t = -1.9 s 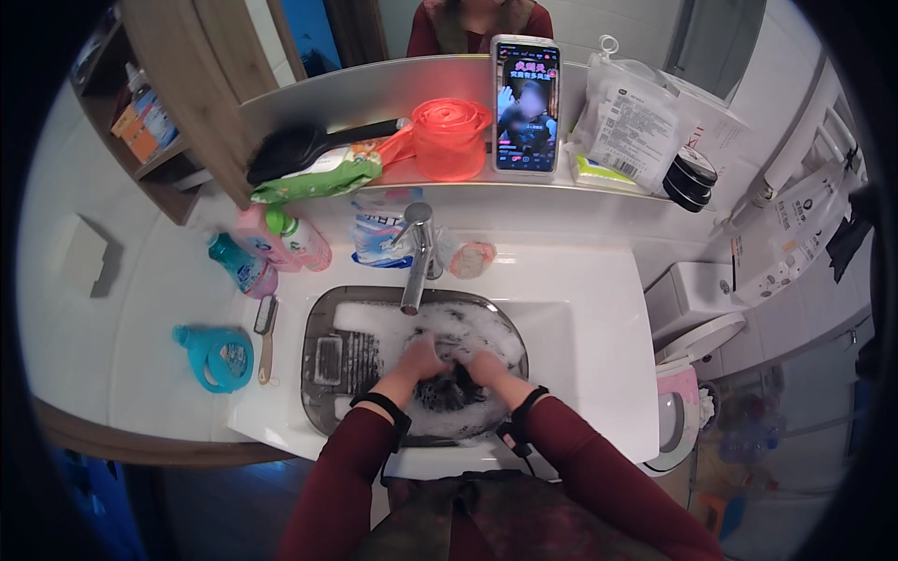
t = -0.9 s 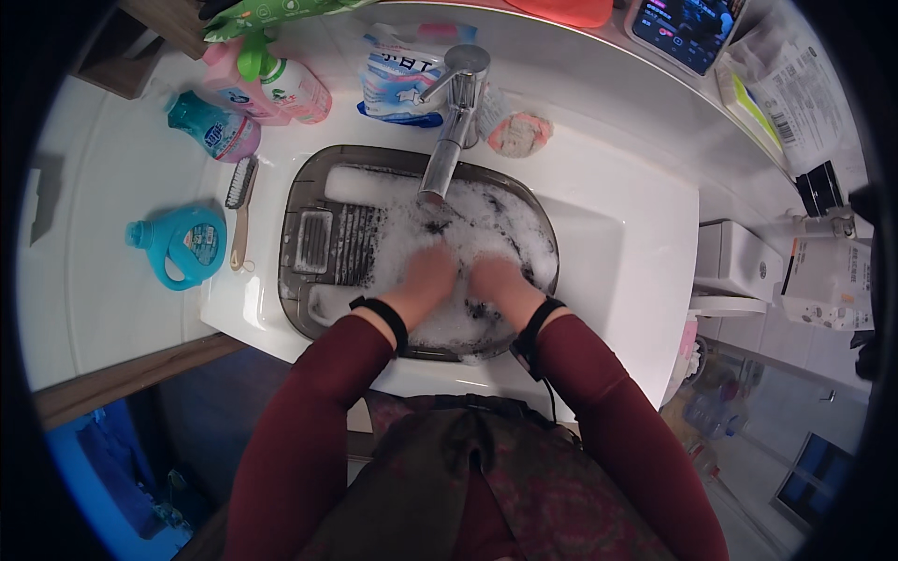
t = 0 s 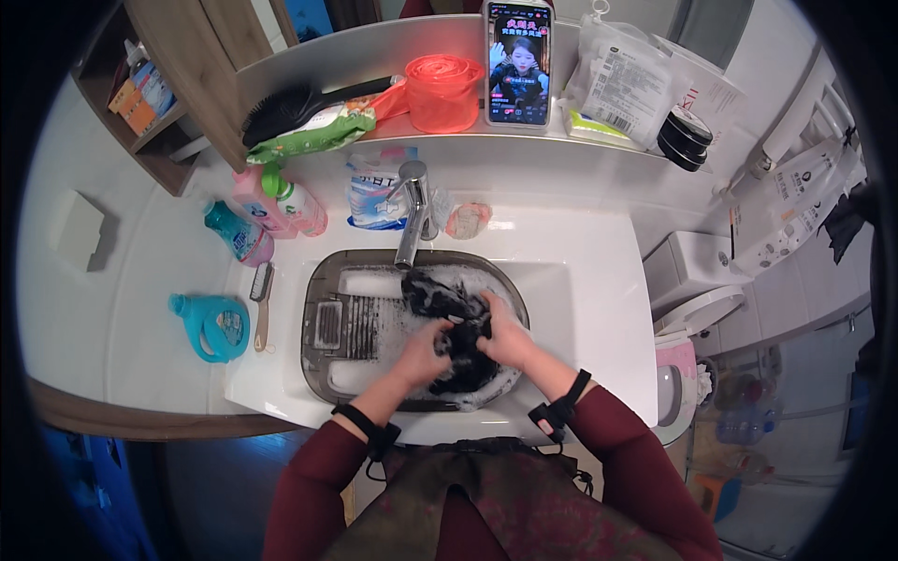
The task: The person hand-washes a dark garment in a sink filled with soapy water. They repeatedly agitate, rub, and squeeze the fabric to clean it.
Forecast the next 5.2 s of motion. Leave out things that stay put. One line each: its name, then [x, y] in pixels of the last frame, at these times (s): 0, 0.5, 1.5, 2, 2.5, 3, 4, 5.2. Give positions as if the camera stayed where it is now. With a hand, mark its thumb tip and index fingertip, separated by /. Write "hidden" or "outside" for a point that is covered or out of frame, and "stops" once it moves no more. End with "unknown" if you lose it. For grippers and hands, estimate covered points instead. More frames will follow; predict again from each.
black garment: [456, 334] [448, 323] [467, 330] [451, 323] [455, 329] [450, 332] [457, 336] [434, 318]
left hand: [448, 358]/[447, 325] [446, 369]/[446, 330] [457, 360]/[468, 325] [445, 358]/[438, 326] [445, 339]/[443, 320] [443, 360]/[424, 318] [438, 341]/[439, 327] [411, 340]/[390, 306]
right hand: [465, 344]/[469, 304] [459, 370]/[454, 329] [479, 363]/[480, 311] [462, 373]/[450, 328] [465, 334]/[458, 319] [479, 342]/[465, 317] [461, 340]/[458, 307] [449, 225]/[439, 228]

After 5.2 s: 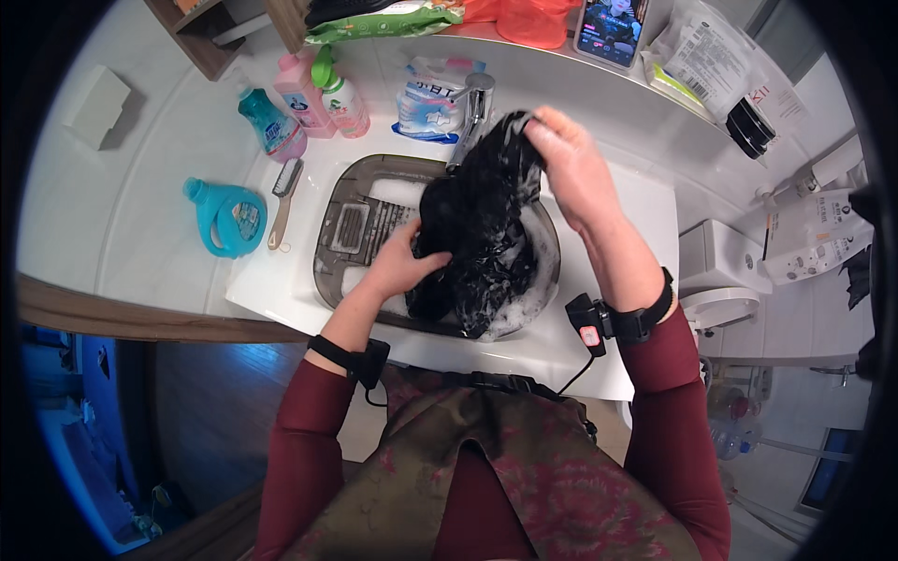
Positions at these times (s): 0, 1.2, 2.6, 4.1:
black garment: [477, 231] [440, 251] [456, 241] [484, 244]
left hand: [443, 254]/[425, 218] [401, 192]/[418, 177] [405, 178]/[397, 152] [430, 259]/[446, 220]
right hand: [525, 130]/[510, 134] [454, 255]/[465, 199] [419, 276]/[463, 206] [531, 243]/[517, 202]

